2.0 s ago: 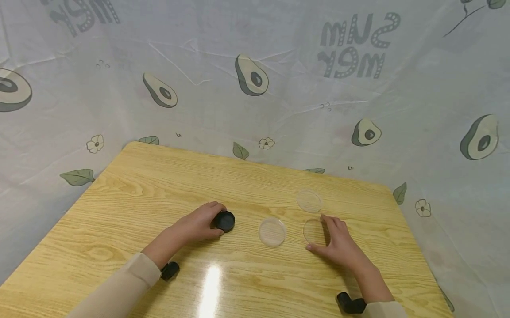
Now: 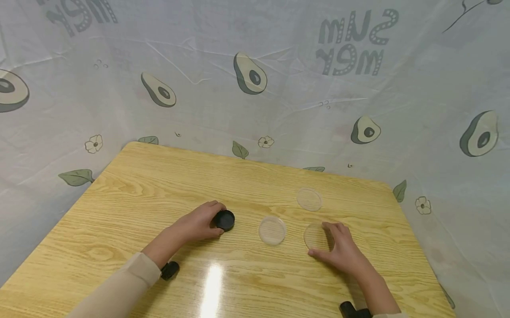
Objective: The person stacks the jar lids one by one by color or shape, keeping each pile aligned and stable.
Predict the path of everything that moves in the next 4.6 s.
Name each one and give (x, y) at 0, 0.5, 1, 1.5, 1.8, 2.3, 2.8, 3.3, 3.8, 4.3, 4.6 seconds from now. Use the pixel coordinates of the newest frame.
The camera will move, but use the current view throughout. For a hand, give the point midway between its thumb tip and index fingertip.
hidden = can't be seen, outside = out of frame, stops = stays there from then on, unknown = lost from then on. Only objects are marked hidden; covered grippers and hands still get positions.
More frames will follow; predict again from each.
right hand: (320, 237) (321, 239) (321, 239) (321, 240) (321, 240) (324, 231) (322, 210) (318, 200) (314, 198) stops

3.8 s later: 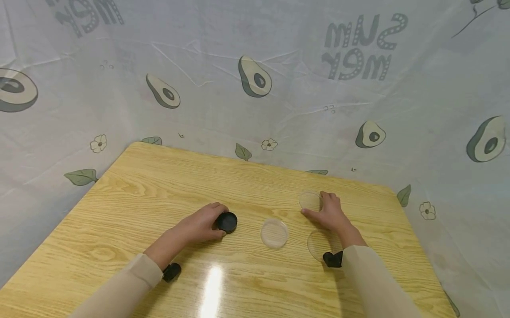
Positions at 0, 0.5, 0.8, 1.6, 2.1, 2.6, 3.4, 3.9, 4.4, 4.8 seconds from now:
frosted translucent round lid: (312, 202) (313, 203) (312, 203) (316, 206) (320, 212) (323, 222) (327, 233) (328, 237) (327, 243) (325, 245)
right hand: (317, 201) (316, 201) (316, 201) (320, 203) (323, 211) (325, 220) (330, 230) (330, 235) (329, 241) (328, 244)

